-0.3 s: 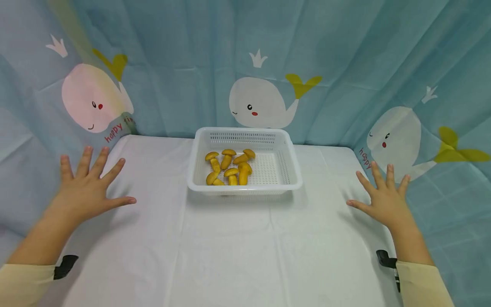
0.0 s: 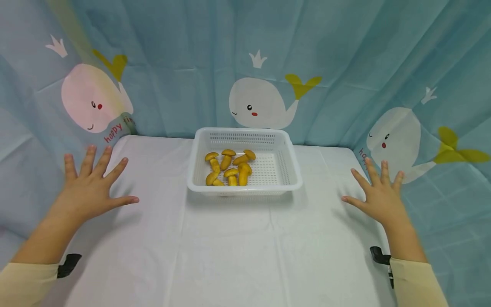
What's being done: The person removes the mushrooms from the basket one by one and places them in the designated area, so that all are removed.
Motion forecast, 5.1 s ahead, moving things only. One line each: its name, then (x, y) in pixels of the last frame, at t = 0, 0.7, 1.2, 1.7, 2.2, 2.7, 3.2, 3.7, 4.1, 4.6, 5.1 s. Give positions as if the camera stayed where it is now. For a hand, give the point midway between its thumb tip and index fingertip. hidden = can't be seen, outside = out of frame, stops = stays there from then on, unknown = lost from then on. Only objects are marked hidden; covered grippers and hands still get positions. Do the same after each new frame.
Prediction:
left hand: (123, 179) (136, 174) (149, 171) (167, 165) (185, 167) (190, 171) (193, 173) stops
right hand: (346, 185) (336, 178) (329, 172) (323, 169) (314, 162) (302, 145) (282, 128) (256, 120) (246, 130) (241, 144) (242, 152)

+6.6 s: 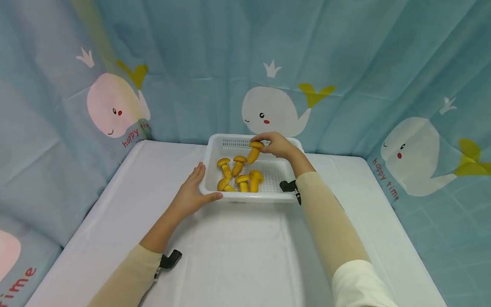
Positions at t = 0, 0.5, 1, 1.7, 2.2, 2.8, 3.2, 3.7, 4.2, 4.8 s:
yellow toy mushroom: (255, 151) (267, 148) (287, 150) (312, 156) (319, 160) (314, 168) stops
right hand: (250, 146) (262, 141) (282, 142) (307, 146) (314, 152) (310, 162) (308, 165) (307, 167) (308, 163) (306, 144)

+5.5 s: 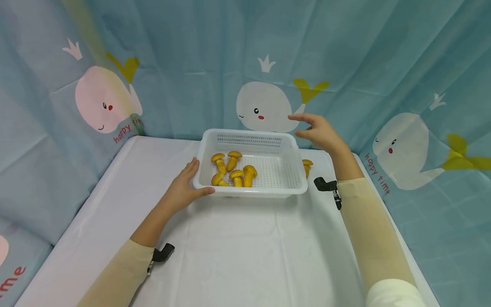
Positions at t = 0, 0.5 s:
right hand: (287, 124) (266, 115)

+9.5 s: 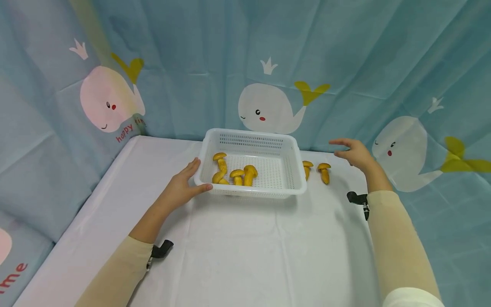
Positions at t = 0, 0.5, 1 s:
right hand: (328, 147) (313, 130) unknown

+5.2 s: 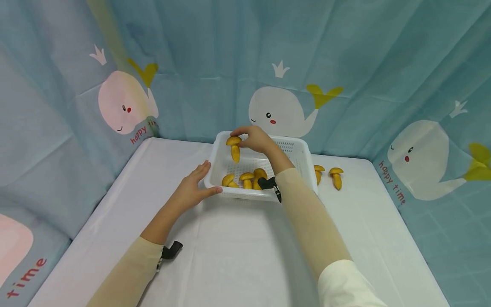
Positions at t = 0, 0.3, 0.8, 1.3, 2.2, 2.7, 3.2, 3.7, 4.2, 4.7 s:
yellow toy mushroom: (235, 148) (238, 147) (253, 159) (280, 170) (329, 185) (351, 182) (363, 182) (363, 179) (358, 177) (355, 178)
right hand: (228, 140) (232, 139) (248, 149) (276, 160) (327, 176) (350, 173) (364, 174) (361, 171) (356, 169) (352, 171)

